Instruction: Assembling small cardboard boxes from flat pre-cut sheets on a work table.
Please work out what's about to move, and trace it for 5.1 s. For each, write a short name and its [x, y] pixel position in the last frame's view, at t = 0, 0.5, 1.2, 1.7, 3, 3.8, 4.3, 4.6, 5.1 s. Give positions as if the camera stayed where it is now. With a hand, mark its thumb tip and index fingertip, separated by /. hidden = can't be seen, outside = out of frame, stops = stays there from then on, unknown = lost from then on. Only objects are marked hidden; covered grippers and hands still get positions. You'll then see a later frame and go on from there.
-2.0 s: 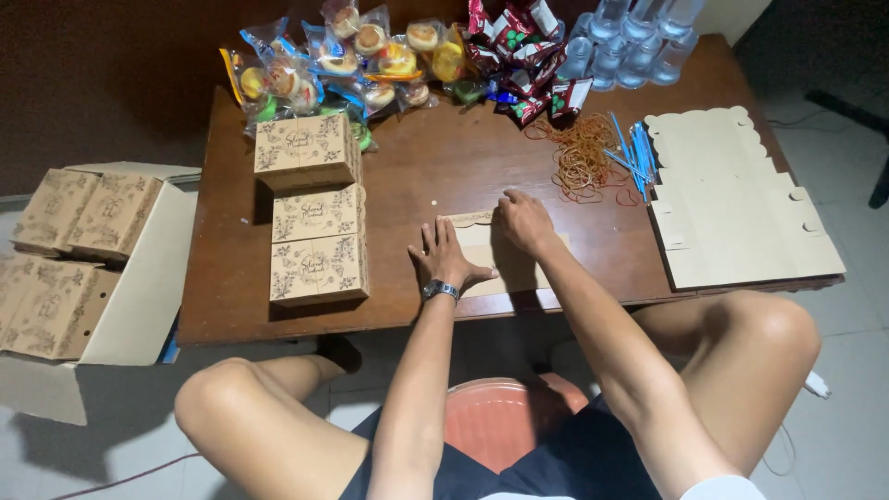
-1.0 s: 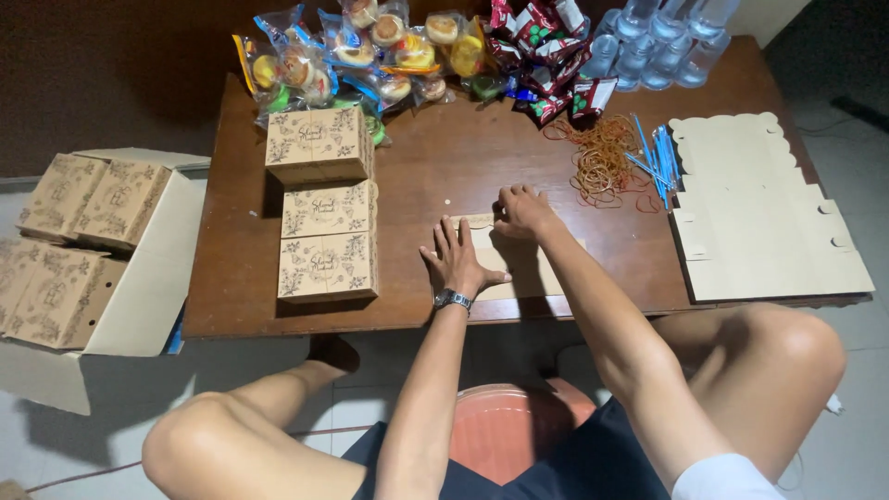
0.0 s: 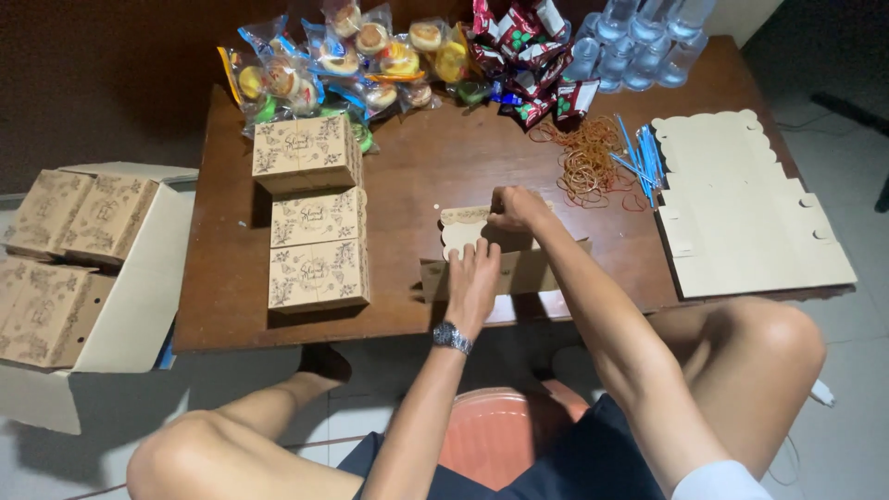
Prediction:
pre-cut printed cardboard box sheet: [501, 253] [501, 268] [506, 276] stops
left hand: [492, 282]/[494, 255] [526, 343]/[509, 308] [514, 329]/[499, 293] [500, 295]/[494, 290] [486, 267]/[477, 239] [486, 265]/[474, 235] [489, 264]/[474, 235] [489, 264]/[475, 236] [546, 254]/[536, 228]
right hand: [490, 218]/[495, 210] [497, 212]/[497, 204] [504, 273]/[498, 263] [503, 282]/[497, 270] [448, 253]/[461, 233] [485, 251]/[494, 226] [515, 248]/[527, 222] [515, 254]/[535, 223] [528, 259]/[541, 221]

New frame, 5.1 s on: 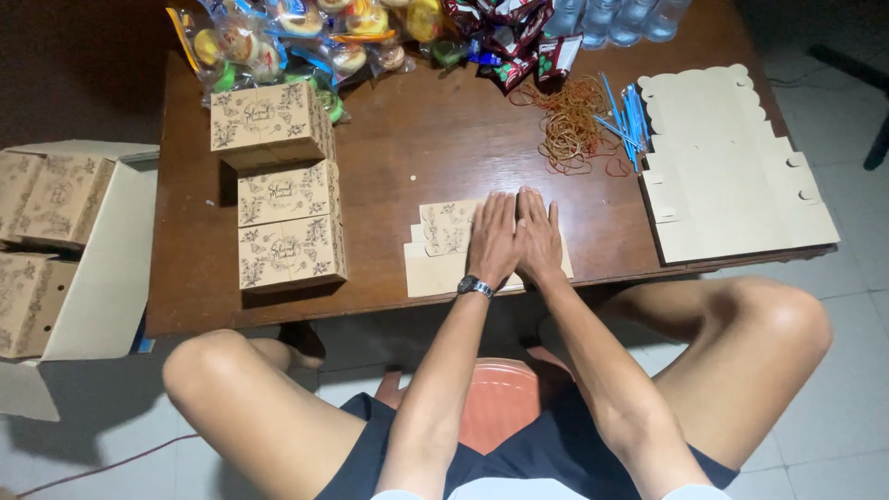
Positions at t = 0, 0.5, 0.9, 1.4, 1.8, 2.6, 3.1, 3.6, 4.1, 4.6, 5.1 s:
left hand: [525, 222]/[514, 196] [507, 223]/[496, 196] [458, 234]/[449, 203] [454, 238]/[439, 209] [454, 239]/[439, 211] [452, 238]/[438, 210] [446, 241]/[431, 215] [454, 257]/[455, 242] [499, 279]/[474, 244] [500, 305]/[494, 296] [508, 298]/[489, 274]
right hand: [506, 228]/[520, 189] [502, 226]/[521, 188] [492, 225]/[520, 190] [492, 223]/[515, 195] [454, 239]/[452, 210] [492, 229]/[508, 199] [479, 250]/[503, 205] [479, 252]/[494, 214] [495, 225]/[485, 210] [500, 181]/[486, 169] [505, 240]/[491, 220]

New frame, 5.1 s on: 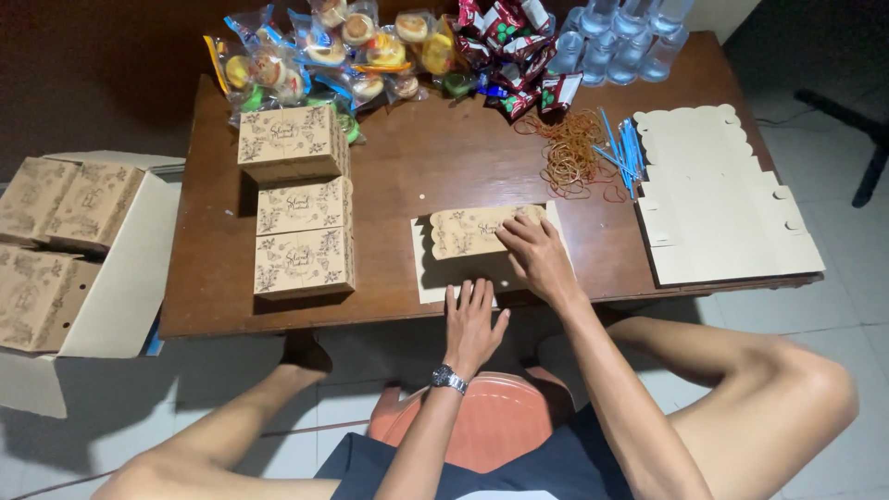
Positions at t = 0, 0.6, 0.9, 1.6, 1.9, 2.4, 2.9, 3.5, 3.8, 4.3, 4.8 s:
left hand: [509, 309]/[491, 286] [508, 318]/[483, 308] [493, 254]/[484, 235] [481, 254]/[473, 224] [484, 248]/[473, 221] [489, 244]/[473, 216] [518, 227]/[505, 205] [498, 228]/[485, 209] [443, 240]/[430, 215] [443, 242]/[428, 216] [440, 253]/[429, 225]
right hand: [507, 255]/[495, 234] [508, 293]/[497, 272] [501, 293]/[495, 271] [462, 229]/[467, 209] [459, 230]/[465, 215] [512, 223]/[525, 198] [514, 230]/[528, 204] [512, 229]/[528, 204] [512, 229]/[528, 205] [488, 231]/[503, 204] [422, 238]/[432, 217]

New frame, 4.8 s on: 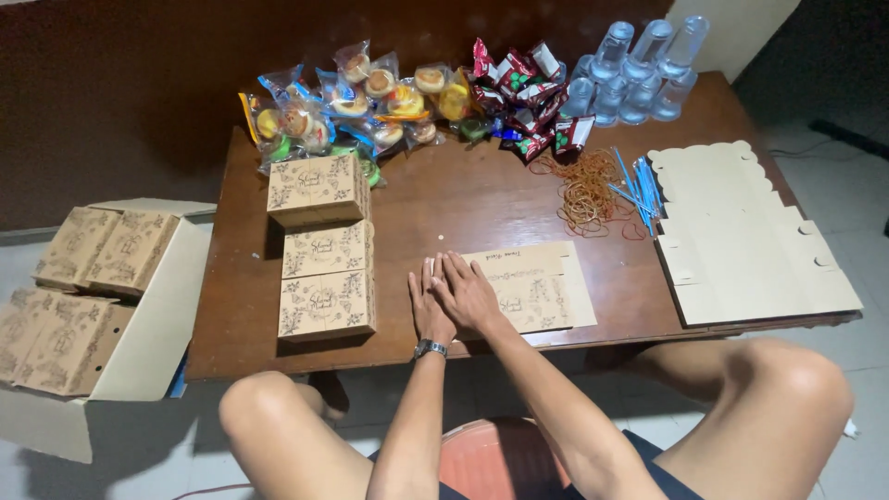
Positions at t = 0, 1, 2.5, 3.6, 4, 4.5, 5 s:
pre-cut printed cardboard box sheet: [510, 289] [510, 293] [507, 291] [496, 258] stops
left hand: [461, 293]/[449, 264] [462, 285]/[449, 258] [483, 258]/[476, 257] [539, 308]/[525, 277] [546, 309]/[524, 277] [545, 312]/[525, 280] [528, 303]/[523, 279]
right hand: [443, 278]/[452, 257] [547, 268]/[563, 245] [596, 256]/[586, 248] [567, 267]/[569, 261] [576, 304]/[585, 292] [573, 298]/[582, 297] [574, 298]/[566, 292]

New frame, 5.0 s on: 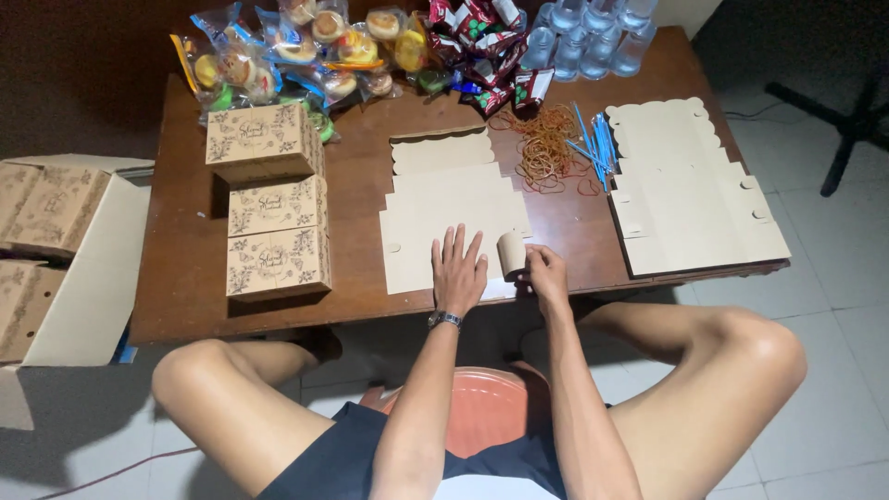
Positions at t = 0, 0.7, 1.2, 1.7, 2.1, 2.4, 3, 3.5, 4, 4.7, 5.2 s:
left hand: [485, 256]/[481, 233] [473, 242]/[472, 230] [481, 248]/[474, 225] [489, 259]/[491, 244] [489, 258]/[492, 243] [488, 258]/[491, 242] [488, 260]/[491, 243] [488, 261]/[491, 244] [487, 259]/[490, 242] [486, 257]/[488, 243] [481, 266]/[469, 248]
right hand: [531, 251]/[524, 246] [503, 257]/[504, 252] [496, 261]/[503, 248] [495, 260]/[495, 246] [501, 274]/[497, 262] [504, 291]/[500, 278] [497, 286]/[499, 267] [497, 271]/[495, 248] [528, 234]/[540, 230] [509, 223]/[505, 219] [485, 251]/[476, 238]

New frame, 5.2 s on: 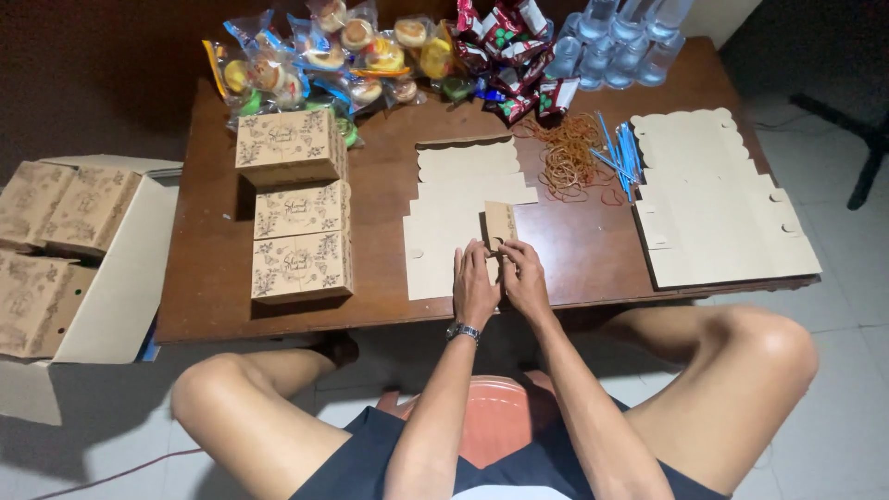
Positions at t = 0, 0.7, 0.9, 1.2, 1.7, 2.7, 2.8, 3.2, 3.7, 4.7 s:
right hand: [507, 260]/[499, 247] [507, 255]/[511, 234] [505, 249]/[511, 228] [508, 239]/[513, 217] [507, 230]/[511, 210] [517, 277]/[518, 254] [518, 279]/[518, 253] [517, 268]/[517, 240] [512, 248]/[512, 224] [521, 203]/[534, 184]

